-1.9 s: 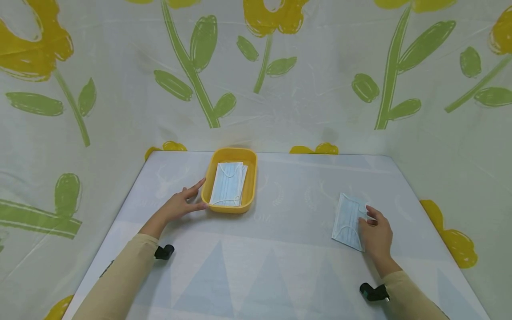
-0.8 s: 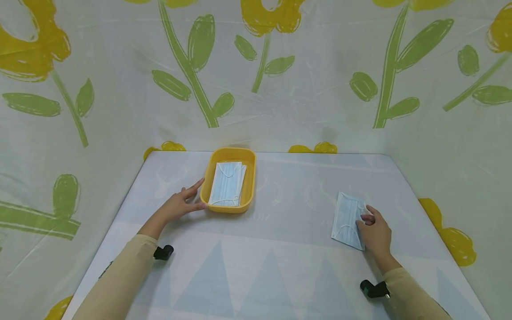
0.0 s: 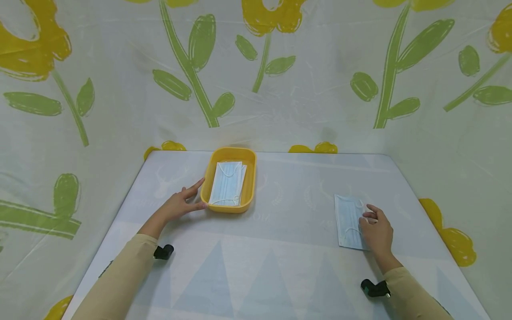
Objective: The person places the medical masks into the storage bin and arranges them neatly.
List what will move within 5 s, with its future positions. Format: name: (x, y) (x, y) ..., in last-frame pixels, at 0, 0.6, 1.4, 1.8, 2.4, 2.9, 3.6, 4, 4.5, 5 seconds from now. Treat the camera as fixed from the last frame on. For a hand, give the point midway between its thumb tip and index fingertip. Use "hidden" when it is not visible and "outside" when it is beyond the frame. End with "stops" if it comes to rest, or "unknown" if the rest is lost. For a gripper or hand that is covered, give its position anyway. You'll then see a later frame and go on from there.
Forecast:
light blue medical mask: (351, 222) (351, 223) (350, 220) (350, 218) (349, 214) (345, 211) (340, 210) (336, 209) (331, 208) (326, 207)
right hand: (367, 214) (362, 216) (361, 215) (360, 214) (359, 209) (356, 206) (350, 205) (346, 204) (340, 202) (335, 202)

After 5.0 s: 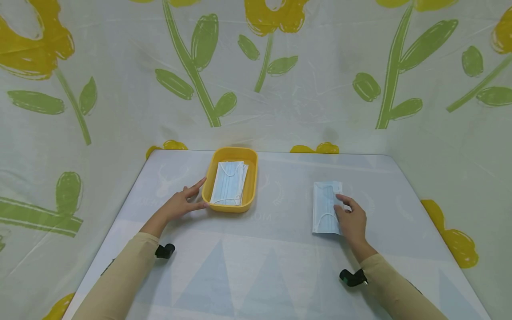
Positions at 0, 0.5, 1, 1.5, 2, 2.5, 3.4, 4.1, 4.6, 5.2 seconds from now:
light blue medical mask: (327, 207) (321, 206) (313, 205) (308, 204) (300, 202) (296, 200) (281, 197) (269, 193) (259, 189) (250, 185)
right hand: (336, 202) (329, 201) (321, 200) (315, 198) (308, 195) (303, 194) (288, 189) (275, 185) (264, 180) (256, 177)

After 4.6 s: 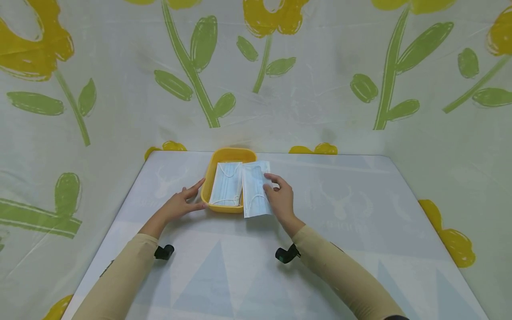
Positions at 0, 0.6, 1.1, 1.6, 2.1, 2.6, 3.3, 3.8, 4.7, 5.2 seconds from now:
light blue medical mask: (258, 189) (249, 185) (243, 182) (239, 178) (232, 176) (226, 180) (229, 184) stops
right hand: (263, 180) (255, 178) (249, 173) (244, 169) (233, 167) (227, 173) (242, 171) (250, 172) (261, 177) (269, 182)

